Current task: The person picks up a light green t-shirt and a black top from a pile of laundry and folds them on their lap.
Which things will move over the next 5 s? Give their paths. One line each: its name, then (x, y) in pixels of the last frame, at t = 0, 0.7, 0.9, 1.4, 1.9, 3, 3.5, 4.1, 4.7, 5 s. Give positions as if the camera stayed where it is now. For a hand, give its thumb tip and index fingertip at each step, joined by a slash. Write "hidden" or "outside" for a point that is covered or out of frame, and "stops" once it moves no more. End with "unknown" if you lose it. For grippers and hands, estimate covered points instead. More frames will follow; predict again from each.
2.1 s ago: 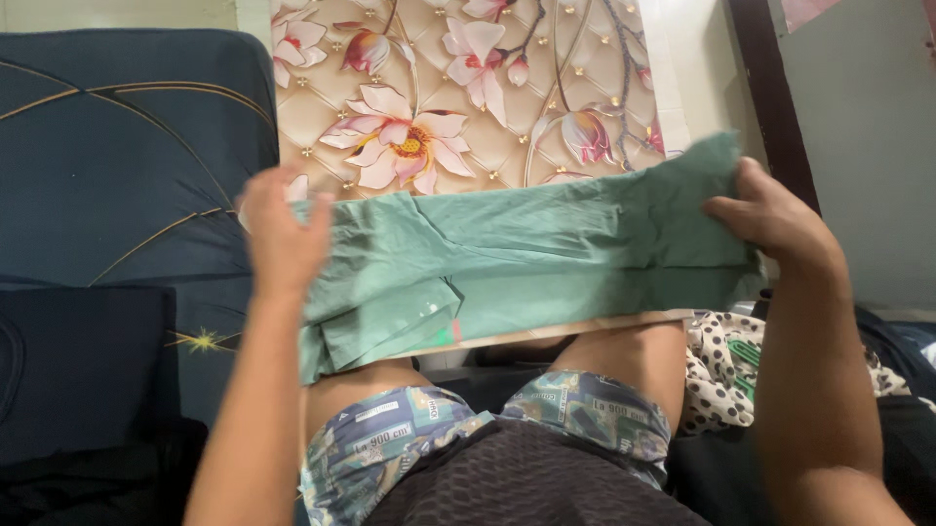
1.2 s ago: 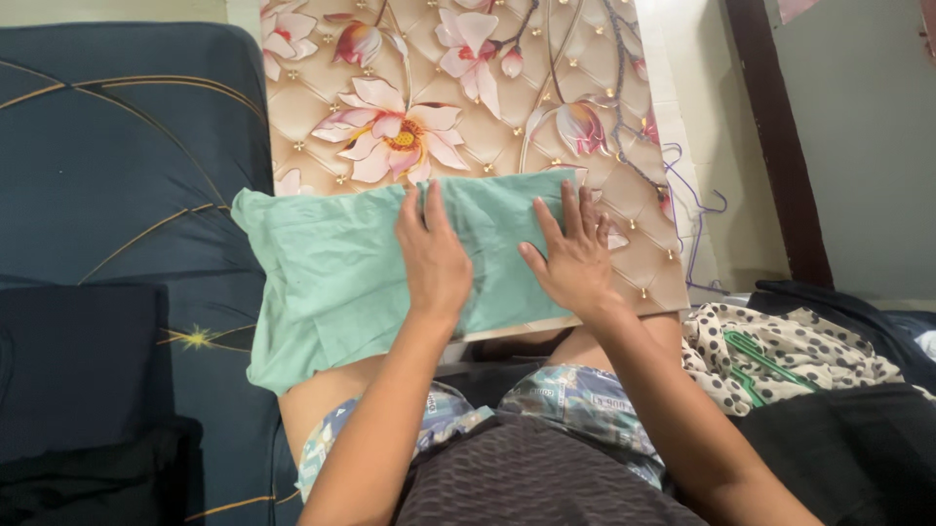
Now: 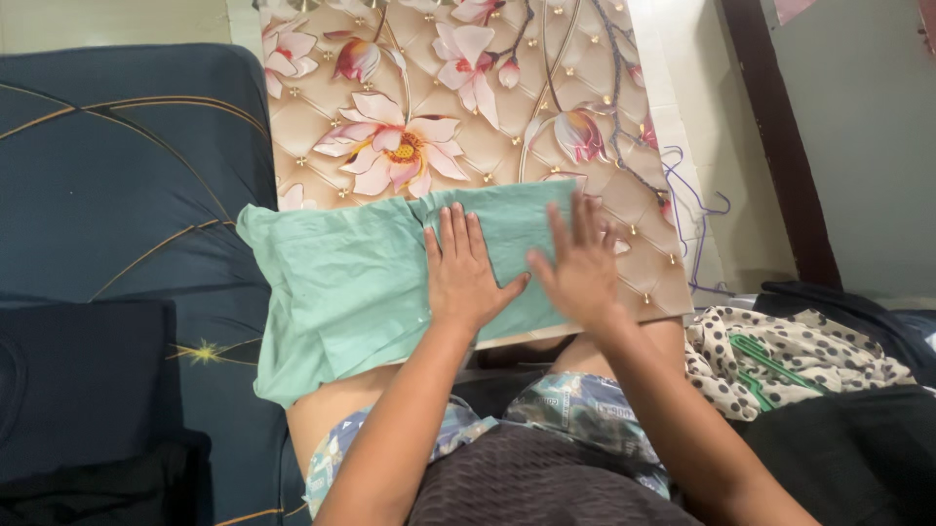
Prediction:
light green t-shirt: (409, 283) (427, 273) (445, 276) (489, 282) (447, 282) (466, 282) (469, 274) (466, 294) (422, 300) (421, 335)
left hand: (525, 278)/(465, 213) (526, 275)/(469, 217) (526, 286)/(468, 230) (517, 241)/(536, 230) (394, 250)/(403, 246) (481, 267)/(438, 204) (465, 340)/(412, 269) (479, 344)/(429, 290) (293, 332)/(419, 286) (241, 350)/(335, 319)
right hand: (531, 256)/(554, 206) (568, 245)/(579, 223) (596, 242)/(590, 221) (559, 248)/(566, 210) (433, 288)/(449, 241) (471, 255)/(482, 212) (471, 305)/(495, 247) (533, 287)/(566, 248) (493, 397)/(463, 360) (449, 471)/(423, 444)

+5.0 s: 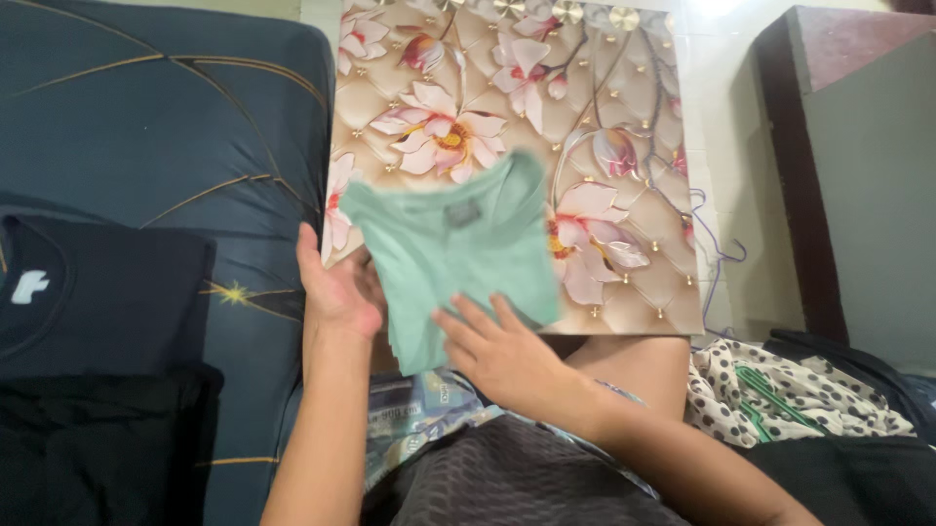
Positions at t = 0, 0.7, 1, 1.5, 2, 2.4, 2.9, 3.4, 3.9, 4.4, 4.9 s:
light green t-shirt: (461, 260) (460, 276) (396, 289) (120, 317) (84, 353) (101, 330) stops
black sleeveless crop top: (848, 482) (848, 482) (848, 482) (848, 482) (848, 482) (848, 482) (848, 482) (848, 482) (807, 517) (809, 517) (821, 525)
left hand: (309, 231)/(387, 233) (397, 283)/(386, 278) (322, 329)/(313, 311) (32, 411)/(30, 411) (39, 432)/outside (126, 360)/(94, 350) (428, 280)/(414, 256) (655, 370)/(651, 343) (696, 402)/(692, 376) (703, 414)/(698, 380) (686, 405)/(682, 369)
right hand: (469, 368)/(452, 339) (499, 262)/(504, 249) (430, 272)/(440, 250) (95, 260)/(84, 194) (115, 437)/(45, 414) (207, 360)/(166, 303) (517, 298)/(541, 255) (753, 471)/(823, 466) (752, 483)/(824, 476) (779, 475)/(824, 465) (771, 481)/(813, 463)

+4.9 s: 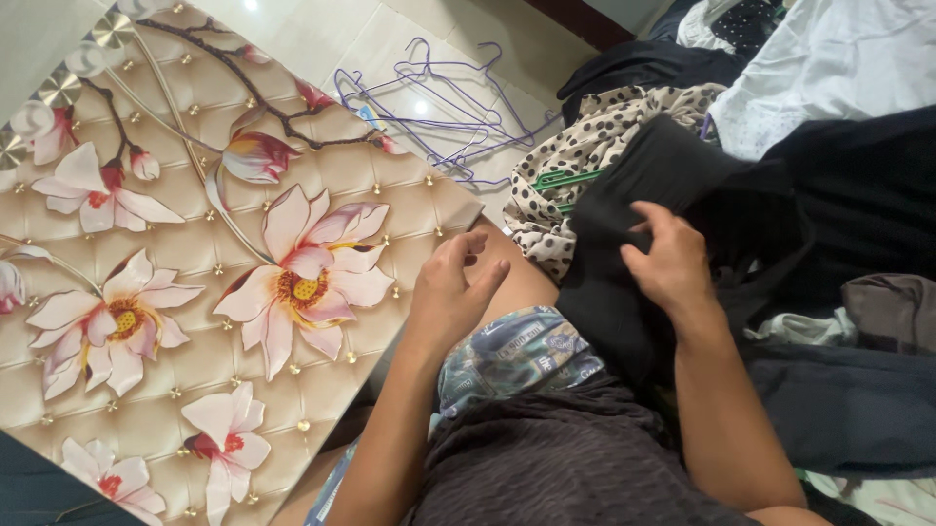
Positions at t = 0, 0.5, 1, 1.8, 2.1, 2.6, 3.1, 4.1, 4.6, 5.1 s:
black sleeveless crop top: (673, 241) (515, 235) (230, 352) (290, 289) (320, 285) (356, 321) (365, 327) (311, 315) (303, 308) (260, 338)
left hand: (506, 264)/(482, 236) (397, 267)/(372, 287) (223, 472)/(177, 492) (285, 425)/(141, 415) (228, 420)/(220, 387) (188, 391)/(171, 388) (214, 407)/(234, 408) (166, 469)/(188, 445) (243, 439)/(246, 419) (117, 508)/(120, 494)
right hand: (622, 242)/(634, 199) (455, 284)/(431, 225) (389, 339)/(341, 277) (286, 252)/(250, 261) (309, 253)/(288, 263) (314, 231)/(311, 210) (350, 365)/(298, 319) (255, 336)/(221, 300) (248, 323)/(257, 313) (307, 225)/(309, 219)

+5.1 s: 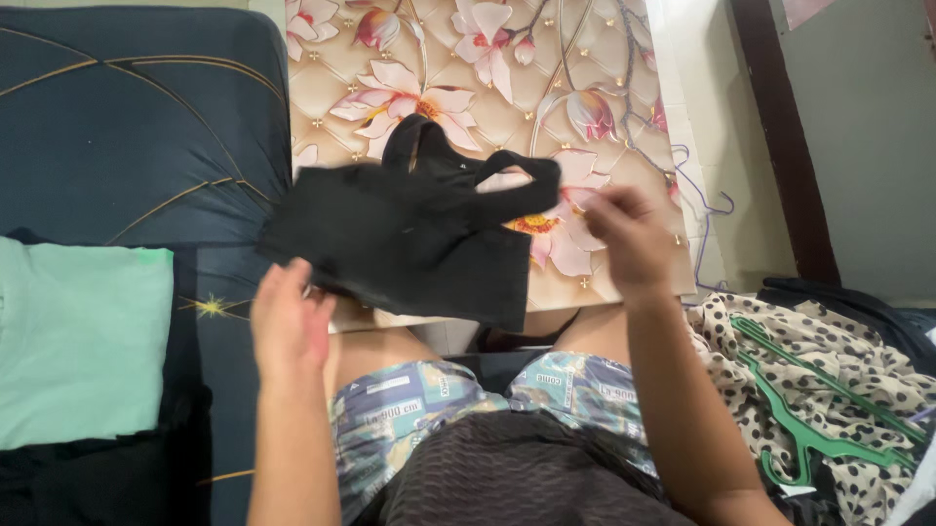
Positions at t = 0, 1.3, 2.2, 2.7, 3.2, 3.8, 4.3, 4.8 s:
black sleeveless crop top: (417, 234) (473, 98) (514, 148) (500, 260) (499, 254) (480, 277) (506, 204) (504, 291)
left hand: (298, 266)/(296, 257) (345, 185)/(353, 130) (345, 211)/(357, 179) (394, 313)/(385, 301) (470, 287)/(463, 283) (448, 303)/(423, 303) (436, 211)/(429, 224) (450, 301)/(421, 264)
right hand: (592, 205)/(595, 201) (711, 129)/(703, 119) (713, 182)/(699, 156) (627, 281)/(630, 265) (495, 318)/(504, 279) (536, 282)/(558, 255) (570, 220)/(580, 178) (550, 250)/(552, 255)

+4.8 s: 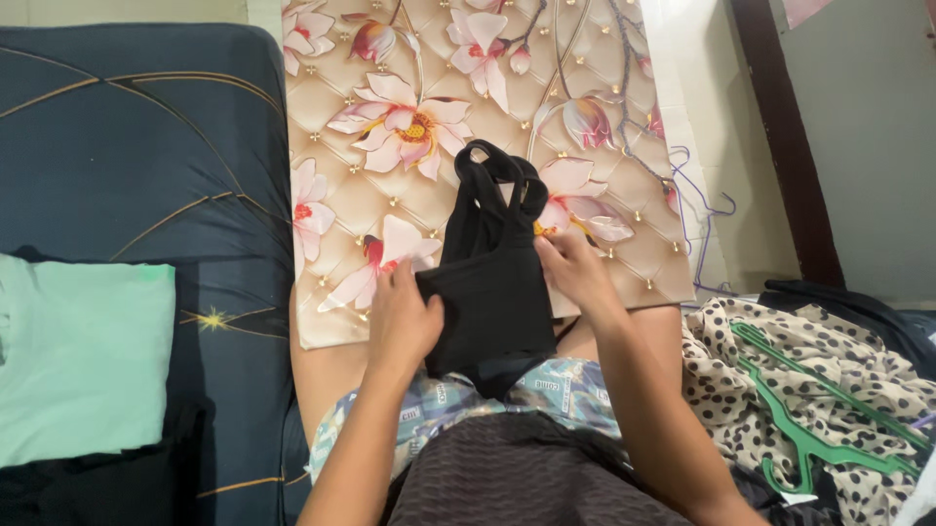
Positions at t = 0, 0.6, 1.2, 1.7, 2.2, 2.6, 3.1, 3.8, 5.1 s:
black sleeveless crop top: (490, 285) (478, 300) (496, 214) (506, 266) (501, 308) (460, 253) (403, 303) (440, 264) (469, 256)
left hand: (435, 297)/(405, 260) (456, 300)/(449, 303) (441, 281)/(446, 255) (427, 281)/(457, 227) (451, 305)/(474, 282) (353, 252)/(367, 255) (318, 299)/(280, 264) (374, 267)/(329, 225) (470, 275)/(456, 226)
right hand: (535, 243)/(538, 248) (501, 248)/(491, 244) (545, 224)/(531, 212) (569, 234)/(550, 218) (506, 287)/(528, 215) (583, 167)/(614, 119) (487, 331)/(477, 301) (519, 223)/(530, 187) (468, 281)/(472, 228)

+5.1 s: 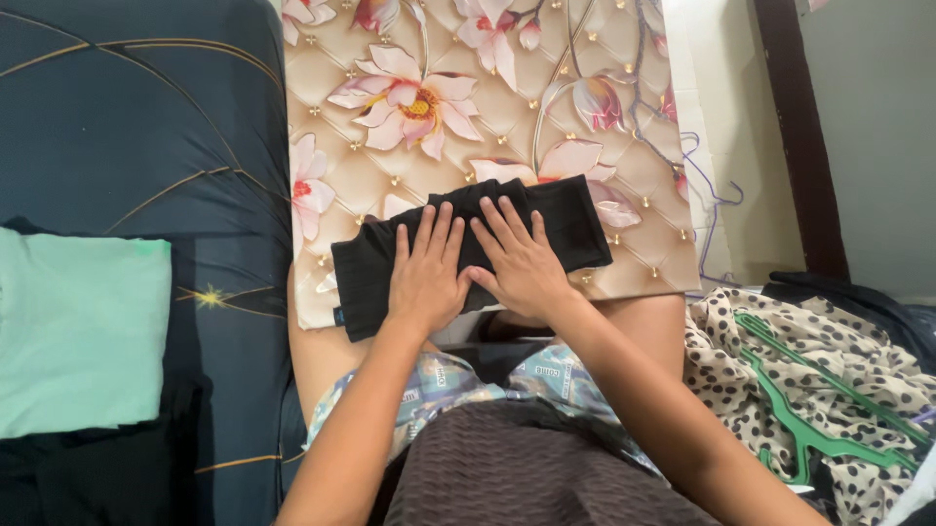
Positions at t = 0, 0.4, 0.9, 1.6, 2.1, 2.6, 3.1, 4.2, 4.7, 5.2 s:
black sleeveless crop top: (471, 251) (451, 254) (430, 254) (390, 259) (390, 271) (378, 323) (369, 320) (442, 259) (456, 257) (442, 259)
left hand: (472, 271)/(458, 219) (510, 276)/(483, 218) (484, 243)/(452, 204) (350, 251)/(321, 229) (351, 263)/(311, 266) (337, 349)/(332, 328) (340, 324)/(352, 302) (463, 300)/(397, 250) (466, 292)/(455, 254) (433, 282)/(410, 269)
right hand: (470, 278)/(475, 222) (569, 224)/(597, 198) (527, 243)/(534, 226) (396, 272)/(403, 209) (386, 280)/(391, 220) (425, 297)/(443, 253) (389, 409)/(356, 302) (540, 256)/(508, 232) (533, 294)/(526, 254) (449, 327)/(438, 284)

